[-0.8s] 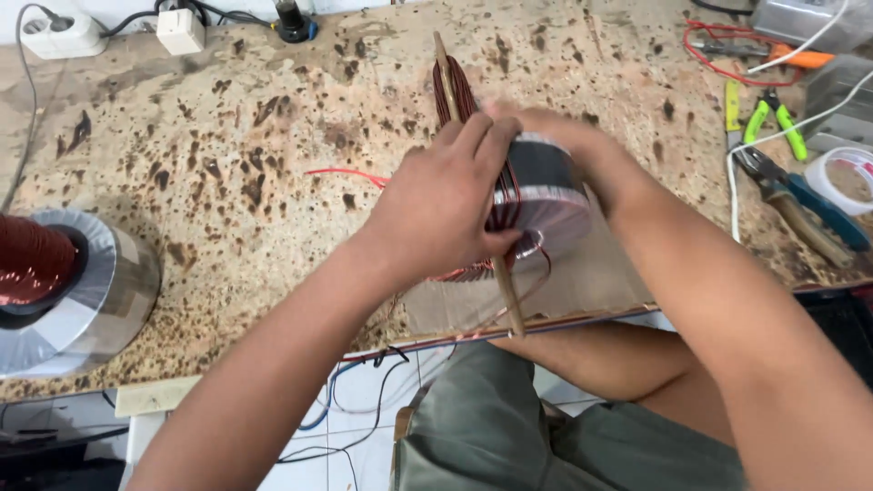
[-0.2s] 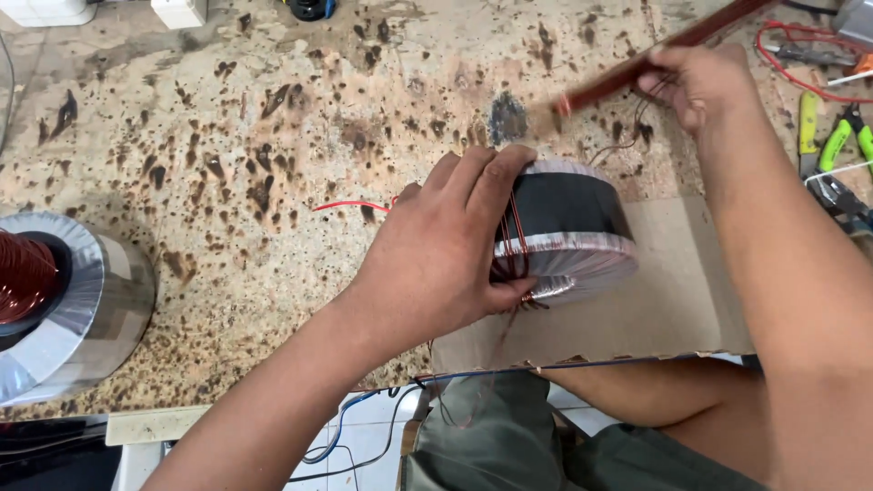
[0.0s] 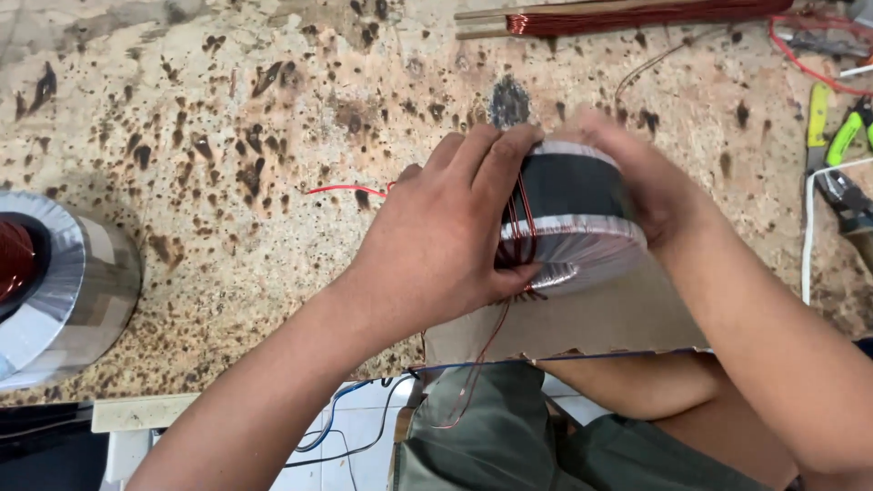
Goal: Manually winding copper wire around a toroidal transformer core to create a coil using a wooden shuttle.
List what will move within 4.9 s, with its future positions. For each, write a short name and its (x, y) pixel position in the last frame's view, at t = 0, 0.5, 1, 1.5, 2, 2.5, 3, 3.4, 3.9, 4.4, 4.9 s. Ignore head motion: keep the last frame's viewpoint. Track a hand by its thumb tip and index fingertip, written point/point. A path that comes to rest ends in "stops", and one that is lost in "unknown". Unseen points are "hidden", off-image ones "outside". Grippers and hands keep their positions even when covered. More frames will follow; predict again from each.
toroidal transformer core with copper windings: (543, 218) (560, 224) (568, 220) (566, 221) (567, 218) (597, 217) (589, 220) (575, 220) (586, 212) (577, 184) (547, 222)
loose strand of copper wire: (636, 75) (663, 91) (682, 100) (662, 88) (628, 69) (583, 37) (570, 36) (570, 36) (534, 49) (529, 63) (524, 77)
left hand: (536, 270)/(529, 139) (566, 261)/(577, 117) (567, 253)/(581, 115) (559, 255)/(576, 113) (555, 255)/(579, 113) (600, 212)/(612, 157) (585, 213)/(594, 141) (579, 239)/(582, 112) (584, 231)/(592, 117) (590, 221)/(580, 113) (565, 107)/(537, 174)
right hand: (589, 102)/(555, 151) (807, 41)/(747, 56) (608, 397)/(556, 390) (601, 123)/(588, 148) (665, 26)/(593, 48) (565, 54)/(550, 59) (549, 71)/(536, 62) (542, 76)/(529, 71) (535, 16)/(507, 18) outside/(492, 18) outside

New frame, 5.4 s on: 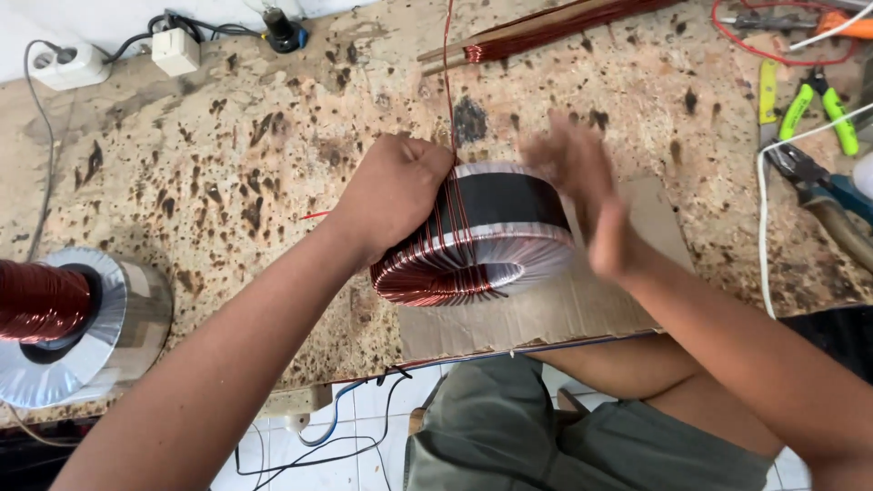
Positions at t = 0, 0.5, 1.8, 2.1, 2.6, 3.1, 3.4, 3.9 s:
toroidal transformer core with copper windings: (472, 235) (511, 231) (510, 221) (511, 219) (500, 225) (499, 230) (492, 233) (490, 233)
loose strand of copper wire: (447, 89) (480, 96) (478, 77) (477, 68) (487, 71) (490, 66) (481, 72) (494, 3)
left hand: (441, 161)/(444, 199) (468, 152)/(475, 199) (482, 133)/(488, 168) (470, 133)/(474, 175) (474, 130)/(460, 179) (458, 136)/(451, 157) (505, 265)/(476, 153) (498, 254)/(472, 146)
right hand: (606, 204)/(541, 110) (541, 272)/(577, 177) (533, 224)/(535, 236) (613, 231)/(625, 180) (597, 152)/(552, 153) (480, 104)/(476, 114) (475, 105)/(477, 127) outside

